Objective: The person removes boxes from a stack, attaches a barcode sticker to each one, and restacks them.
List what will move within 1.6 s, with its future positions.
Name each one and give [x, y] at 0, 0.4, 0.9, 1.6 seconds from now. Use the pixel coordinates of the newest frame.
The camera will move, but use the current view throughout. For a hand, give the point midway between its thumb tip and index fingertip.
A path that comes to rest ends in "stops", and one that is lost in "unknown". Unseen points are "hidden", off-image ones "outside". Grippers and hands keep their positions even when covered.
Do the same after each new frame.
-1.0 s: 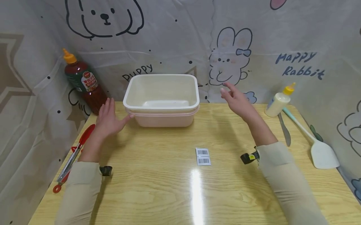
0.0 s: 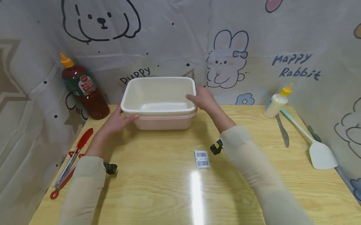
white plastic box: [159, 97] [159, 97] [157, 88] [179, 71]
right hand: [189, 92] [191, 93] [193, 82] [218, 61]

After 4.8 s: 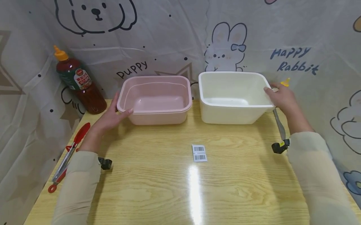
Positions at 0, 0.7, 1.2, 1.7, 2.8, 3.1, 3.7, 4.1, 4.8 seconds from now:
white barcode sticker: [200, 157] [200, 157] [200, 157] [200, 157] [198, 143] [195, 134] [190, 135] [189, 135] [192, 130]
pale blue sticker backing sheet: [199, 153] [199, 153] [199, 153] [199, 153] [198, 143] [195, 134] [190, 136] [189, 138] [190, 141]
left hand: [126, 100] [136, 102] [168, 124] [185, 139] [185, 137] [184, 131] [185, 134] [184, 136] [184, 141]
right hand: [266, 85] [255, 90] [223, 117] [202, 141] [196, 144] [194, 138] [191, 139] [189, 133] [193, 127]

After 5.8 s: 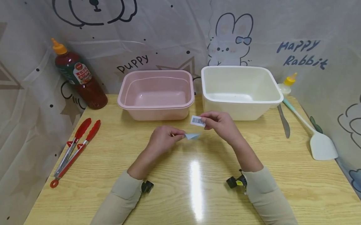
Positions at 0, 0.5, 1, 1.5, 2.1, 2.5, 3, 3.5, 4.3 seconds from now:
white barcode sticker: [198, 121] [197, 122] [193, 122] [179, 125] [172, 125] [169, 123] [165, 119] [165, 117] [166, 116]
pale blue sticker backing sheet: [192, 136] [187, 150] stops
left hand: [185, 134] [184, 139] [184, 126] [175, 126] [168, 126] [165, 123] [161, 118] [162, 116] [162, 115]
right hand: [200, 118] [199, 119] [194, 121] [185, 122] [179, 126] [173, 124] [171, 121] [172, 118] [172, 118]

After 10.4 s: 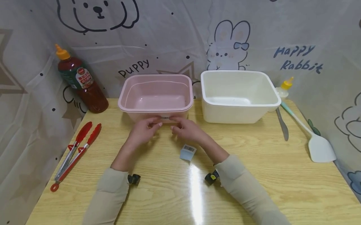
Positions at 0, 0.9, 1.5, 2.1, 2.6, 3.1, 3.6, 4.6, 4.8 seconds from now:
white barcode sticker: [190, 148] [190, 148] [190, 148] [190, 148] [190, 148] [189, 153] [190, 150] [201, 130] [200, 131]
pale blue sticker backing sheet: [188, 153] [188, 153] [188, 153] [188, 153] [188, 153] [188, 158] [190, 156] [202, 136] [201, 137]
left hand: [162, 120] [164, 122] [173, 127] [183, 138] [190, 147] [186, 151] [187, 150] [200, 129] [200, 132]
right hand: [169, 122] [169, 124] [182, 123] [198, 129] [202, 132] stops

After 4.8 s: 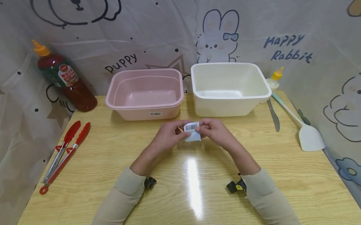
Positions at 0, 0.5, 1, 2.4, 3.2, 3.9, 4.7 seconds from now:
white barcode sticker: [191, 126] [191, 125] [190, 126] [191, 130] [192, 128] [199, 121] [207, 119]
pale blue sticker backing sheet: [192, 133] [192, 130] [192, 130] [192, 134] [189, 136] [183, 151] [181, 152]
left hand: [191, 127] [191, 125] [191, 126] [187, 134] [187, 134] [180, 149] [189, 131]
right hand: [194, 129] [194, 128] [194, 130] [193, 130] [197, 124] [200, 120] [212, 117]

